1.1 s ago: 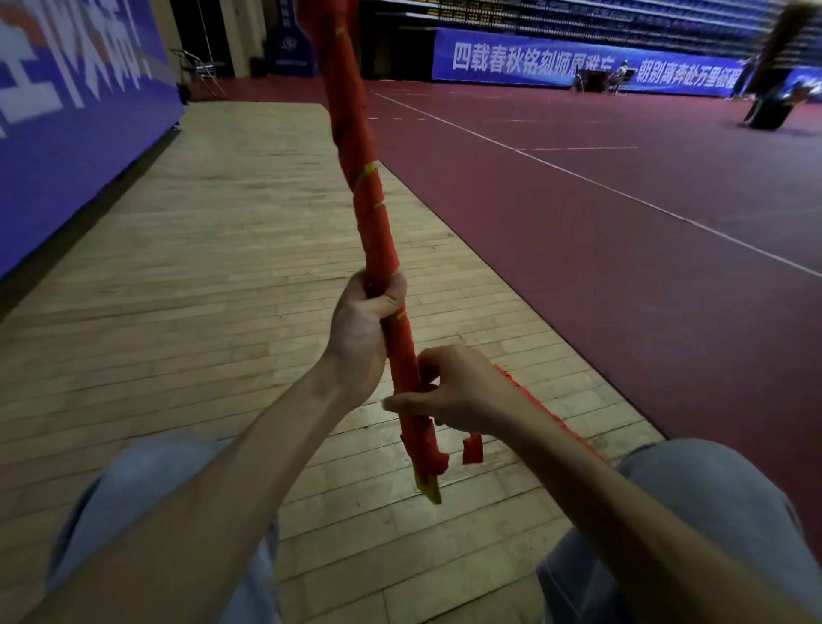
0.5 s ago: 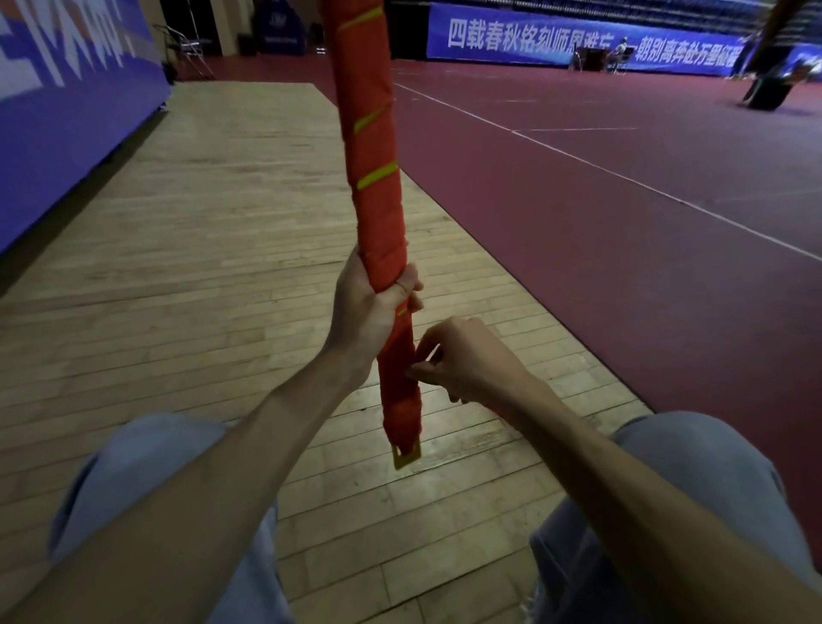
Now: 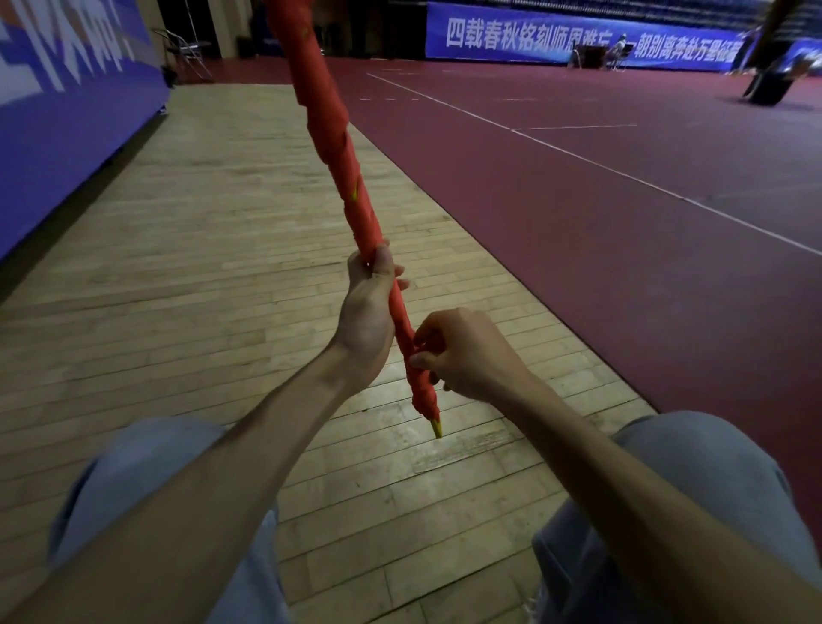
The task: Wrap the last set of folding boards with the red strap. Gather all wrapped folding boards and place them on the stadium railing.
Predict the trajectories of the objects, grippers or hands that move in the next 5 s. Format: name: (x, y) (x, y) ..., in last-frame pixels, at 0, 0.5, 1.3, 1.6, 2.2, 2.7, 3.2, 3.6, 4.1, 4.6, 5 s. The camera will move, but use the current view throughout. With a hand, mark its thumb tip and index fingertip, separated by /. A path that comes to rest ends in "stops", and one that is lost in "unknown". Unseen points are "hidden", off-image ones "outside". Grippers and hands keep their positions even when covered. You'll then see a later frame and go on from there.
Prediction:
thin red-wrapped bundle of yellow boards: (361, 212) (376, 216) (395, 213) (371, 230) (362, 230) (437, 226) (510, 261) (513, 310) (505, 409) (513, 424) (491, 431)
left hand: (382, 247)/(396, 243) (428, 279)/(403, 280) (400, 251)/(396, 259) (400, 250)/(378, 254) (407, 244)/(396, 257) (416, 242)/(444, 231) (495, 320)/(485, 310) (512, 359)/(507, 352) (518, 426)/(513, 423) (524, 443)/(522, 445) (496, 397)/(478, 415)
right hand: (409, 354)/(413, 340) (406, 370)/(407, 351) (378, 375)/(388, 325) (379, 367)/(394, 331) (383, 364)/(385, 348) (442, 327)/(430, 319) (516, 328)/(505, 314) (520, 345)/(512, 332) (512, 413)/(513, 405) (529, 398)/(552, 396) (515, 407)/(531, 410)

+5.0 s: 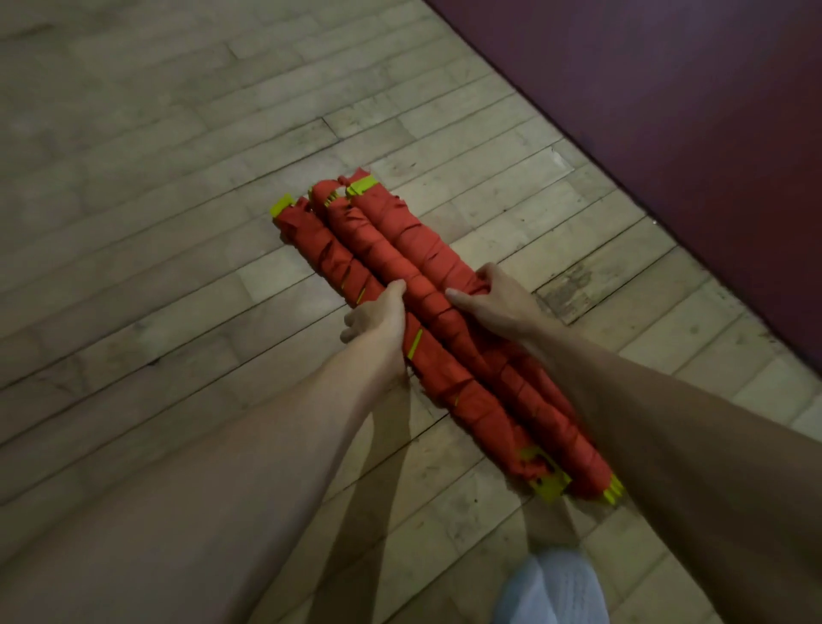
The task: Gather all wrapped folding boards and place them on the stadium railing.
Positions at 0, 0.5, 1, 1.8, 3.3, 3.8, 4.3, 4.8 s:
thin red-wrapped bundle of yellow boards: (406, 337) (281, 385) outside hidden hidden hidden hidden hidden
pair of thick red-wrapped board bundles: (452, 309) (339, 373) (17, 307) hidden hidden hidden hidden hidden
left hand: (406, 280)/(383, 309) (299, 322)/(277, 349) outside unknown
right hand: (444, 289)/(473, 281) (329, 352)/(355, 326) (49, 312)/(55, 283) unknown

